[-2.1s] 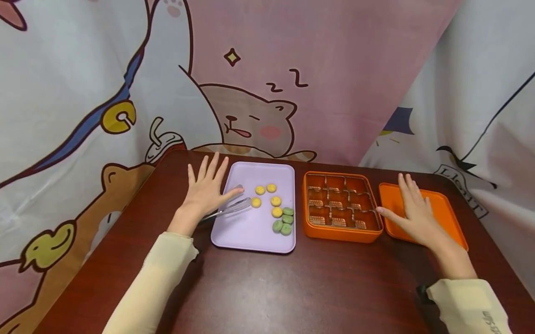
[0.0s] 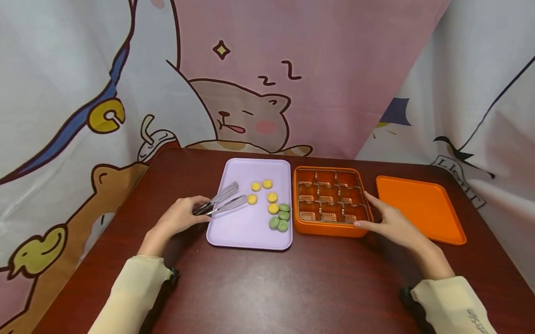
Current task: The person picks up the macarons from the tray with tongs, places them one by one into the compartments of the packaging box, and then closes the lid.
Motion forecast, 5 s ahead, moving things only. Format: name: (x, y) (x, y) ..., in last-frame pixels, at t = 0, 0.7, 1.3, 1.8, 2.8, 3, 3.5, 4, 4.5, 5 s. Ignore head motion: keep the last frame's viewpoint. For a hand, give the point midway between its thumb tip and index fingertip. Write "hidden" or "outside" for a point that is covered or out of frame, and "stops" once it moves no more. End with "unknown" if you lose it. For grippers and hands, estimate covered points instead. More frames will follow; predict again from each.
metal tongs: (219, 204) (222, 202) (234, 213) (242, 218) (244, 219) (244, 219) (244, 211) (255, 201) (276, 198) (295, 200)
green macaron: (273, 223) (273, 223) (273, 223) (273, 223) (274, 220) (275, 219) (274, 207) (285, 195) (308, 191) (332, 194)
left hand: (217, 211) (220, 210) (233, 217) (240, 221) (247, 222) (247, 222) (247, 215) (258, 205) (279, 199) (300, 203)

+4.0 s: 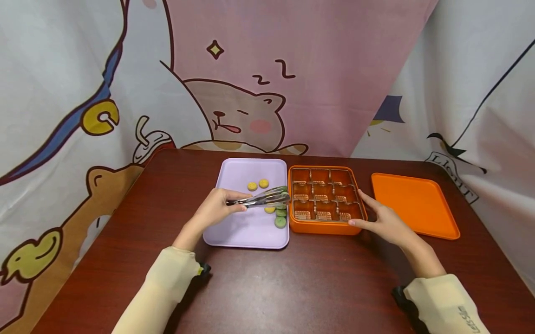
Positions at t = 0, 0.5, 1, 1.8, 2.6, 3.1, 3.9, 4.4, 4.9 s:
metal tongs: (251, 200) (272, 197) (291, 199) (313, 205) (315, 206) (315, 207) (308, 193) (280, 185) (253, 194)
green macaron: (281, 194) (304, 189) (327, 192) (349, 203) (349, 205) (347, 210) (345, 217) stops
left hand: (255, 204) (275, 198) (296, 201) (321, 207) (322, 208) (322, 210) (316, 195) (289, 188) (260, 196)

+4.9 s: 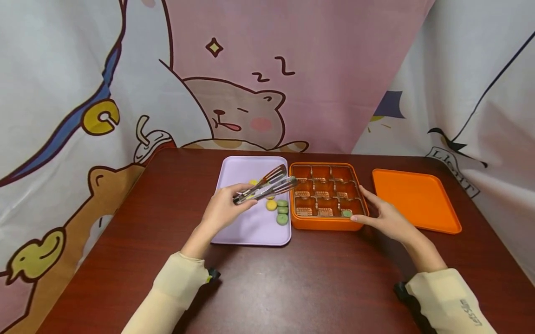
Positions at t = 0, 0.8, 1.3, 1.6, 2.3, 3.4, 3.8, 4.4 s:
metal tongs: (254, 192) (240, 205) (238, 208) (239, 210) (239, 210) (237, 211) (237, 208) (242, 204)
yellow macaron: (271, 205) (271, 205) (271, 205) (271, 205) (271, 205) (269, 202) (269, 200) (275, 195)
left hand: (261, 194) (246, 208) (245, 212) (245, 214) (245, 214) (243, 213) (243, 211) (250, 206)

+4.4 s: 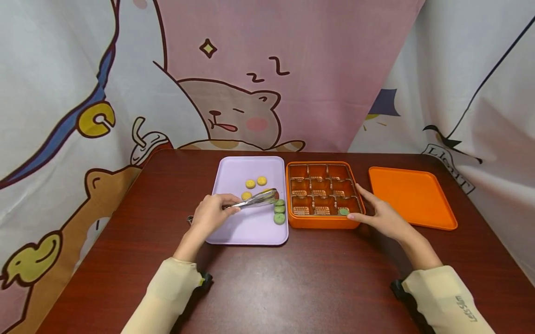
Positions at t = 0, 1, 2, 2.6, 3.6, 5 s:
metal tongs: (239, 204) (260, 199) (282, 201) (287, 204) (281, 200) (239, 193)
yellow macaron: (272, 194) (295, 190) (317, 195) (323, 200) (324, 210) (324, 210)
left hand: (246, 206) (268, 199) (290, 202) (295, 205) (287, 202) (247, 196)

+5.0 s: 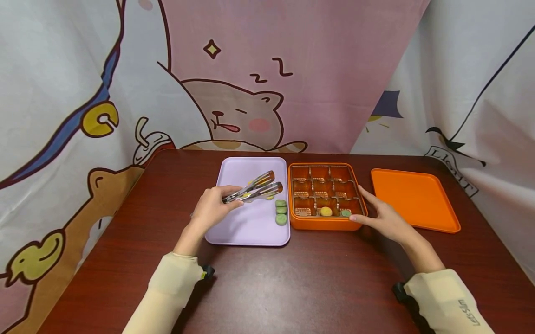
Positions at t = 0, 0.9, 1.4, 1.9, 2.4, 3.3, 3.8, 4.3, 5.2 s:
metal tongs: (242, 193) (224, 201) (222, 203) (223, 206) (222, 209) (224, 206) (236, 203) (247, 204) (262, 207)
yellow macaron: (249, 197) (249, 197) (249, 197) (249, 197) (250, 198) (254, 194) (268, 193) (281, 195) (297, 201)
left hand: (249, 196) (229, 204) (227, 206) (227, 210) (226, 211) (229, 208) (242, 206) (255, 206) (272, 208)

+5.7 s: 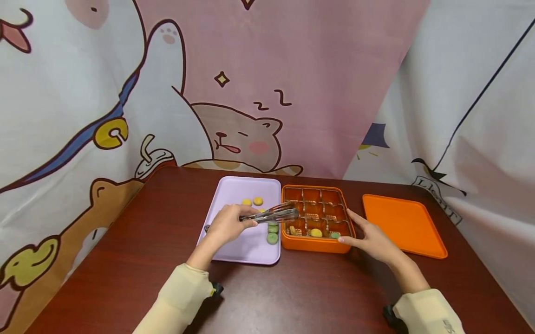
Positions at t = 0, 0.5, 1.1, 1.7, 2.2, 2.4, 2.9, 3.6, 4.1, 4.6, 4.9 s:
metal tongs: (257, 217) (237, 205) (224, 205) (222, 209) (222, 211) (222, 212) (220, 213) (226, 210) (241, 207) (260, 206) (273, 205)
yellow macaron: (247, 202) (247, 202) (247, 202) (247, 202) (247, 202) (247, 202) (247, 202) (254, 198) (271, 195) (290, 196) (305, 197)
left hand: (265, 219) (243, 209) (230, 207) (227, 211) (227, 213) (226, 214) (225, 214) (232, 212) (248, 208) (268, 207) (280, 207)

